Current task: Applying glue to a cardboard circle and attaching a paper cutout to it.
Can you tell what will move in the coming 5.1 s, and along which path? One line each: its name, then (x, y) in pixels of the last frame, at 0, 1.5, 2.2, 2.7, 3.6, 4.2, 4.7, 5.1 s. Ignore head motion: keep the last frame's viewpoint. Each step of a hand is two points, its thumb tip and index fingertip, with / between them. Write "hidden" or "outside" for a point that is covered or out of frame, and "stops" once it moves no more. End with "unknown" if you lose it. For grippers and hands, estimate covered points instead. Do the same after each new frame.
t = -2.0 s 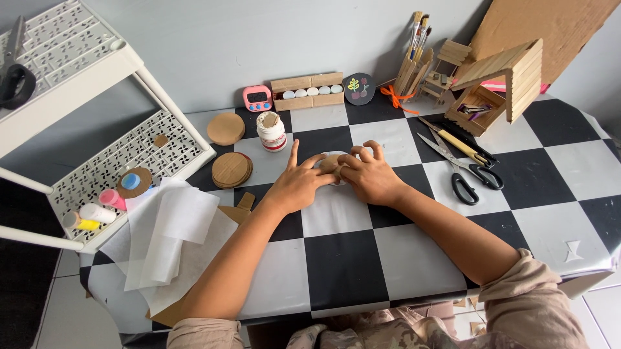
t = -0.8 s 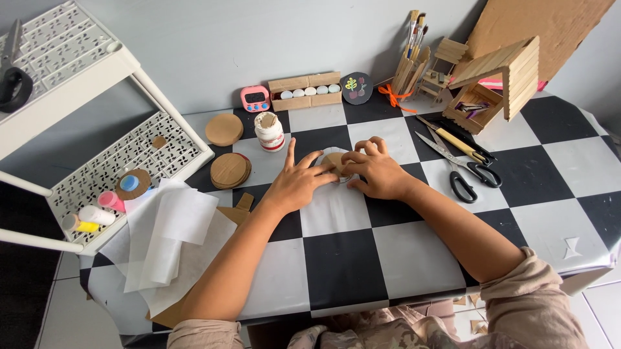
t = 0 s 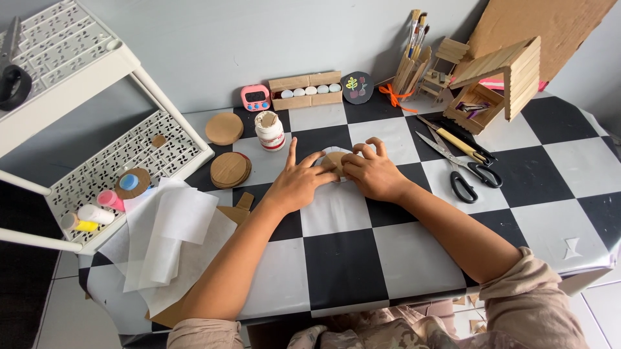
white glue jar with red label: (270, 131) (270, 131) (270, 131) (270, 131) (270, 131) (284, 138) (318, 154) (319, 154)
wooden glue stick applicator: (264, 118) (264, 118) (264, 118) (264, 118) (264, 118) (296, 136) (338, 164) (344, 164)
left hand: (315, 178)/(337, 178) (313, 174)/(336, 172) (313, 175)/(335, 174) (309, 172)/(329, 169) (281, 148)/(274, 142) (294, 150)/(273, 126) (313, 160)/(318, 142) (312, 157)/(318, 142)
right hand: (347, 175)/(347, 172) (349, 169)/(347, 171) (356, 175)/(345, 177) (353, 172)/(343, 170) (348, 170)/(340, 165) (352, 161)/(344, 150) (341, 169)/(339, 167) (348, 160)/(347, 161)

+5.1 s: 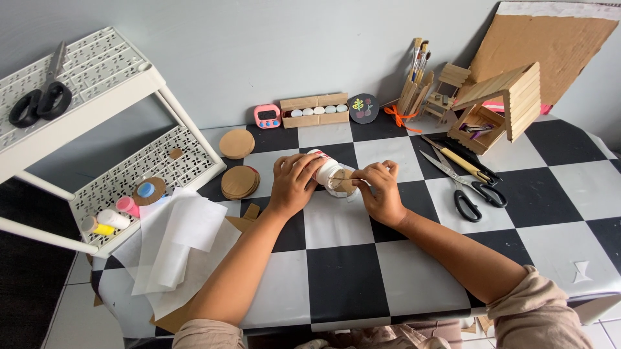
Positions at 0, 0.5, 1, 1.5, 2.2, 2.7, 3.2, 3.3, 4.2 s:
white glue jar with red label: (326, 170) (307, 157) (287, 153) stops
wooden glue stick applicator: (349, 179) (357, 161) (366, 171) (366, 175) (365, 174) (351, 164) (350, 166) (350, 166) (363, 160)
left hand: (319, 173)/(325, 158) (308, 170)/(300, 144) (294, 169)/(267, 139) (319, 196)/(332, 201) (320, 193)/(337, 195) (318, 193)/(337, 194) (321, 190)/(336, 189) stops
right hand: (354, 177)/(353, 177) (381, 156)/(375, 157) (383, 160)/(380, 159) (383, 166)/(378, 165) (381, 165)/(377, 164) (371, 167)/(370, 160) (370, 169)/(369, 161) (370, 169)/(369, 160) (377, 163)/(379, 159)

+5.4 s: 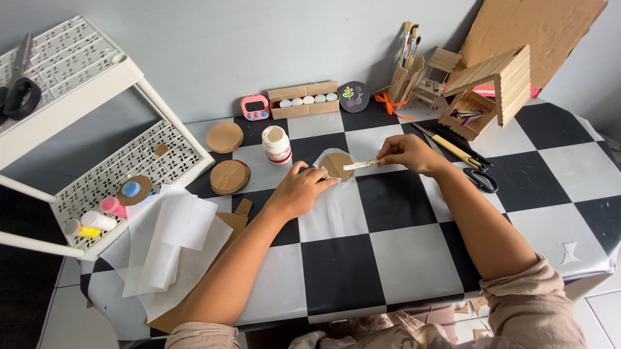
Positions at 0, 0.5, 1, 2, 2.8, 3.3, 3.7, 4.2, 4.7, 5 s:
right hand: (377, 164)/(375, 159) (375, 167)/(372, 164) (377, 162)/(374, 159) (381, 159)/(378, 156) (383, 155)/(381, 151) (381, 161)/(379, 158) (375, 167)/(373, 164) (383, 152)/(382, 148) (382, 151)/(381, 150) (381, 160)/(380, 158)

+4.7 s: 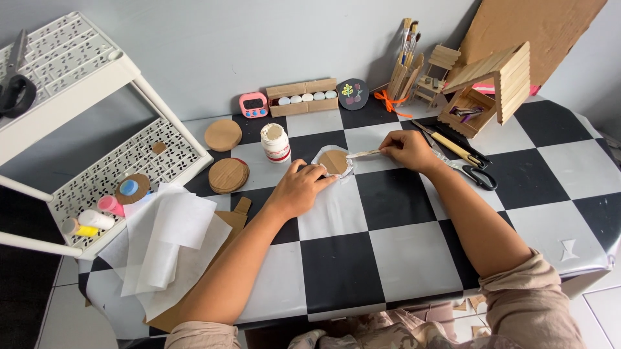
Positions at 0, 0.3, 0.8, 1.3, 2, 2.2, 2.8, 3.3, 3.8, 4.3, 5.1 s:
wooden glue stick applicator: (366, 153) (366, 164) (366, 160) (362, 152) (362, 168) (363, 167) (364, 152) (359, 139) (291, 120) (285, 129) (283, 128)
right hand: (381, 150)/(381, 148) (381, 158)/(380, 156) (382, 157)/(380, 153) (379, 151)/(378, 148) (378, 163)/(375, 161) (377, 162)/(375, 160) (380, 149)/(379, 147) (377, 136)/(375, 138) (307, 110)/(300, 112) (300, 132)/(288, 117) (338, 176)/(341, 172)

